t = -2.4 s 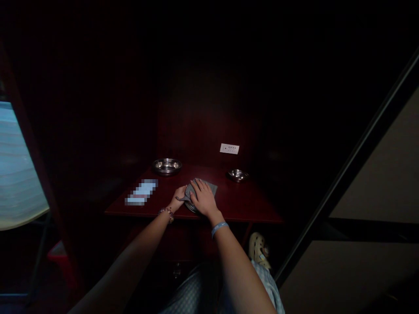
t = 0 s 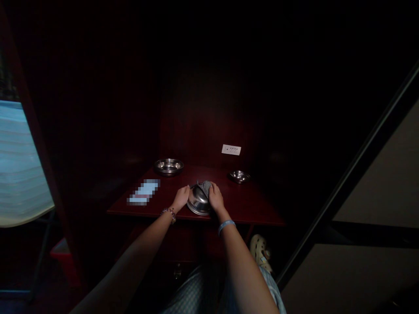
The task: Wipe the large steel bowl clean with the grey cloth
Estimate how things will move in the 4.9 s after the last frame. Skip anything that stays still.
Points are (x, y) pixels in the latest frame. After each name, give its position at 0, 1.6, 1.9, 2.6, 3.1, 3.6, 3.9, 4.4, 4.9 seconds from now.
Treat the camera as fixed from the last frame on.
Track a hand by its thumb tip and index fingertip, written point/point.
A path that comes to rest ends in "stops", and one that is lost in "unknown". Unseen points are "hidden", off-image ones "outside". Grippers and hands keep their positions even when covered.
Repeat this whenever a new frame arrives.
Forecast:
right hand: (212, 186)/(209, 182) (191, 194)/(191, 183) (192, 194)/(191, 183) (191, 194)/(191, 184) (193, 192)/(193, 182) (203, 187)/(203, 180) (208, 187)/(208, 181) stops

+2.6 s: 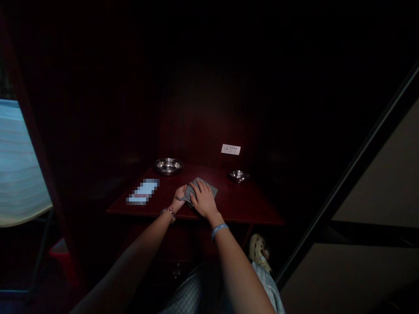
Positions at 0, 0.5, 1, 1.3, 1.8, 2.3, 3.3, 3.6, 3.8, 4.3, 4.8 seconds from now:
right hand: (191, 193)/(191, 183) (192, 191)/(192, 182) (202, 187)/(202, 180) (207, 187)/(208, 180) stops

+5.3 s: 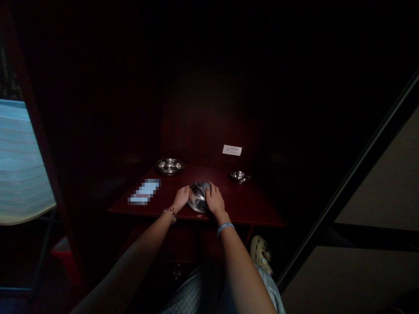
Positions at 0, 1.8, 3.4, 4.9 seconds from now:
large steel bowl: (200, 197) hidden (201, 196) (199, 185)
grey cloth: (206, 188) (201, 192) (215, 192) (191, 195)
right hand: (208, 188)/(209, 182) (194, 192)/(192, 183) (218, 185)/(211, 185) (193, 193)/(195, 193)

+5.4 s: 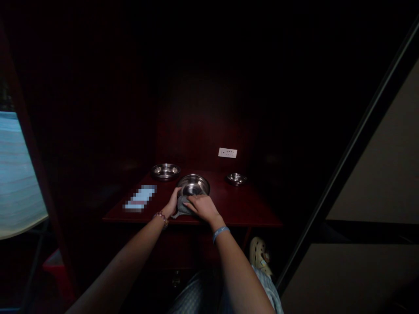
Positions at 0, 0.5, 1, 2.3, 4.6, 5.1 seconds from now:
grey cloth: (186, 206) (188, 212) (192, 214) (209, 202) hidden (206, 198)
left hand: (180, 185)/(185, 191) (182, 187)/(185, 190) (183, 189)/(187, 188) (186, 188)/(189, 190) (184, 183)/(191, 184) (184, 183)/(191, 185)
right hand: (185, 203)/(188, 202) (189, 202)/(190, 202) (194, 203)/(199, 195) (217, 188)/(220, 189) unknown

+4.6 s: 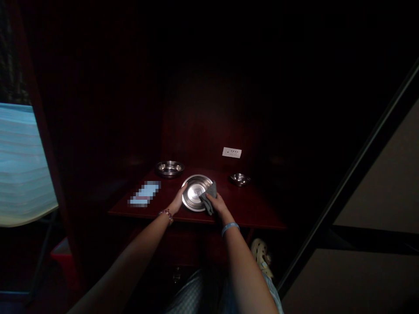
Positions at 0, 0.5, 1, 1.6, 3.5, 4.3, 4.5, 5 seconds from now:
large steel bowl: (198, 193) (197, 193) (197, 193) (199, 193) (203, 185) (204, 192) (204, 194) (204, 195)
grey cloth: hidden (209, 197) (209, 198) (210, 195) (212, 194) (217, 196) stops

